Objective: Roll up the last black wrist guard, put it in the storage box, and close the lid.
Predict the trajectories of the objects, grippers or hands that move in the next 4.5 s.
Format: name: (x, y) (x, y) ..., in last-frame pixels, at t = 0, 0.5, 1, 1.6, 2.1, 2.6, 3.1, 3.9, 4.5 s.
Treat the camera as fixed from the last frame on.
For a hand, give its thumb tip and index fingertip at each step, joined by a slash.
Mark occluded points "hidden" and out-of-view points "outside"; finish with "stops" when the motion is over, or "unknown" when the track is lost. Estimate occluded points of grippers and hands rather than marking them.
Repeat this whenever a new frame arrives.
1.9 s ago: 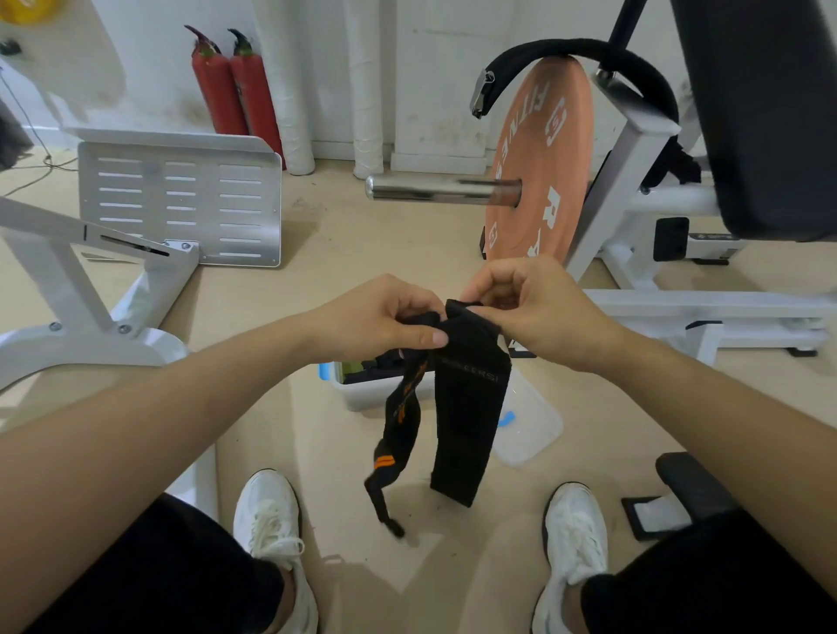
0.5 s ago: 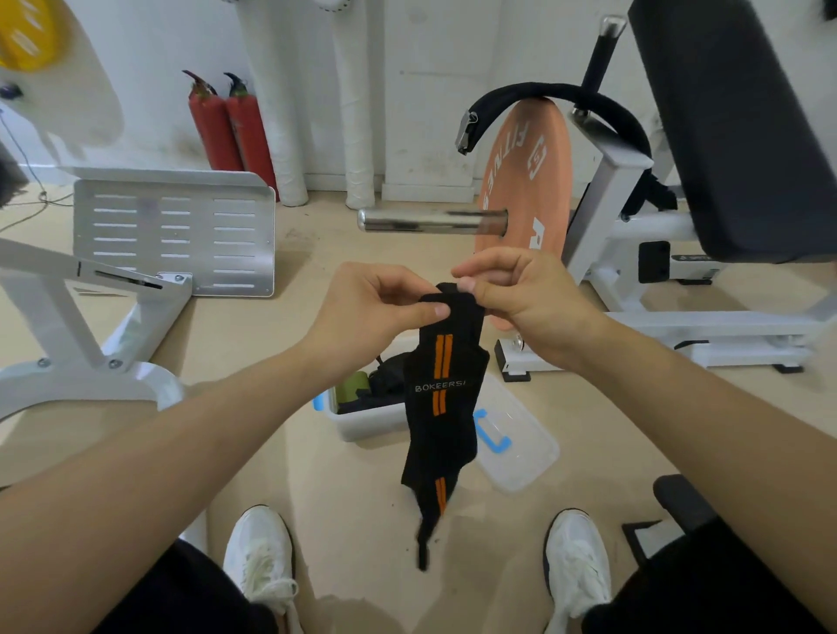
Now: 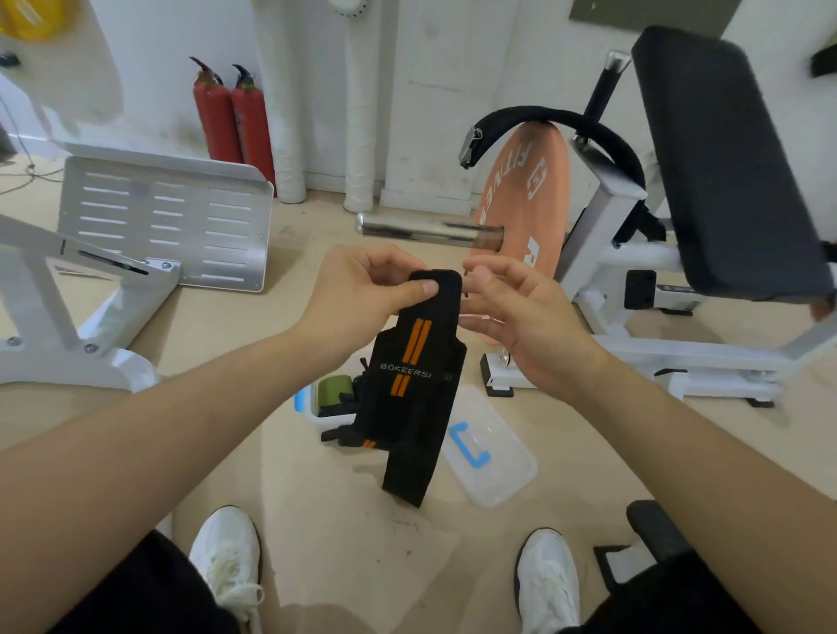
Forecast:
black wrist guard with orange stripes: (413, 379) (410, 350) (428, 347) (451, 339) (423, 343) (438, 344) (427, 323) (432, 316) (435, 335)
left hand: (430, 287)/(428, 276) (423, 229)/(420, 228) (425, 220)/(415, 211) (411, 236)/(450, 231) (417, 250)/(418, 240) (446, 305)/(450, 251) (429, 250)/(422, 232) (431, 306)/(454, 243) (442, 277)/(453, 231)
right hand: (474, 276)/(463, 266) (429, 298)/(431, 243) (438, 300)/(438, 245) (457, 291)/(450, 258) (429, 320)/(432, 240) (446, 293)/(449, 244) (447, 304)/(465, 225) (466, 271)/(454, 236) (456, 292)/(457, 242)

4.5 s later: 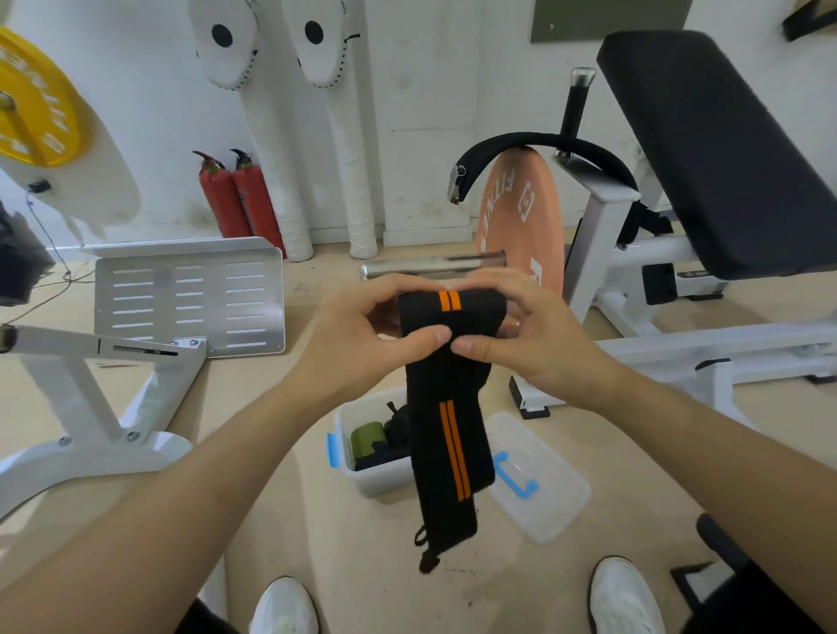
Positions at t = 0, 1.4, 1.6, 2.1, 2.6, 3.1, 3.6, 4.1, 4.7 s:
black wrist guard with orange stripes: (447, 386) (445, 388) (446, 400) (473, 389) (465, 388) (460, 400) (450, 380) (461, 386) (448, 373)
left hand: (444, 327)/(446, 282) (436, 310)/(438, 276) (439, 321)/(437, 281) (458, 344)/(461, 291) (447, 344)/(468, 286) (451, 328)/(448, 292) (451, 352)/(445, 285) (446, 323)/(440, 293) (443, 354)/(429, 294)
right hand: (459, 340)/(452, 289) (460, 324)/(461, 285) (461, 329)/(461, 292) (472, 346)/(467, 292) (479, 300)/(454, 298) (460, 335)/(449, 302) (468, 316)/(446, 292) (465, 313)/(453, 286) (470, 293)/(440, 302)

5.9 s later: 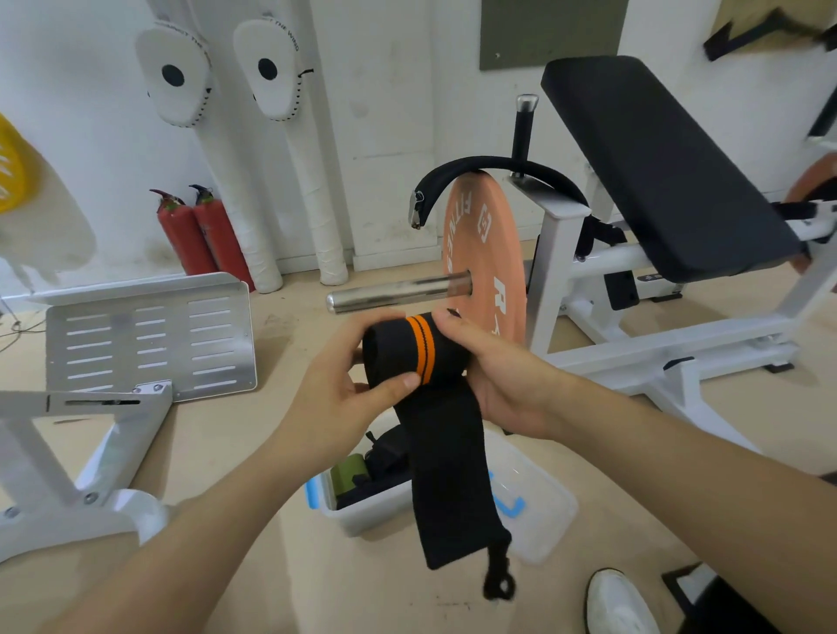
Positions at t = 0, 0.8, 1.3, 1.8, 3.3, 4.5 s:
black wrist guard with orange stripes: (432, 399) (427, 375) (430, 346) (420, 348) (354, 448) (362, 475)
left hand: (415, 380)/(405, 321) (413, 333)/(394, 310) (417, 323)/(404, 289) (419, 352)/(408, 310) (358, 454)/(345, 430) (380, 495)/(379, 478)
right hand: (432, 314)/(408, 328) (440, 306)/(418, 311) (437, 320)/(433, 294) (446, 302)/(424, 311) (440, 453)/(441, 427) (447, 485)/(447, 459)

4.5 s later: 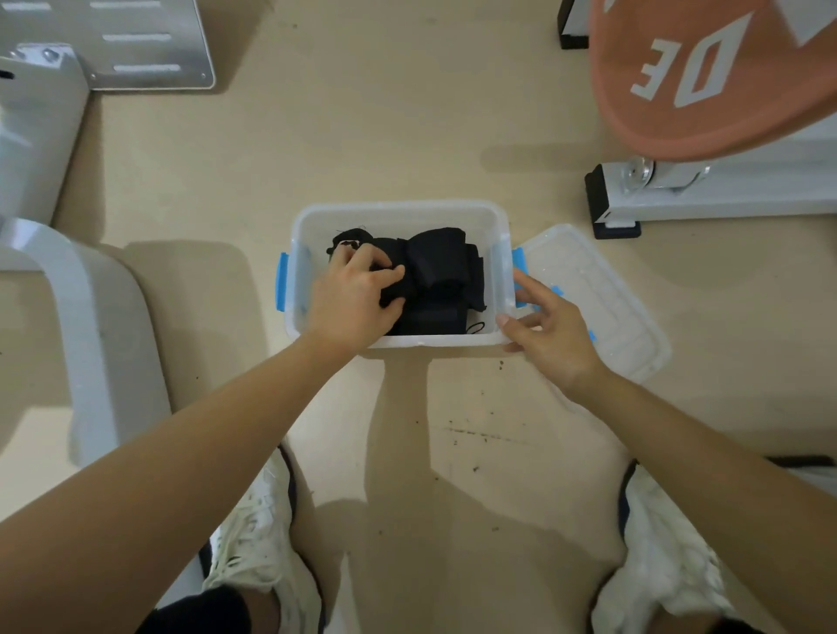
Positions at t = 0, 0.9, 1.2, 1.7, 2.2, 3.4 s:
translucent lid with blue handle: (595, 310) (601, 314) (589, 290) (430, 255) (391, 267) (402, 272)
left hand: (394, 302)/(395, 277) (393, 308)/(393, 274) (297, 287)/(278, 257) (289, 293)/(292, 275) (300, 299)/(295, 278) (302, 296)/(280, 266)
right hand: (502, 315)/(510, 273) (554, 361)/(589, 326) (561, 327)/(590, 297) (455, 331)/(441, 272) (413, 347)/(396, 290) (488, 298)/(516, 284)

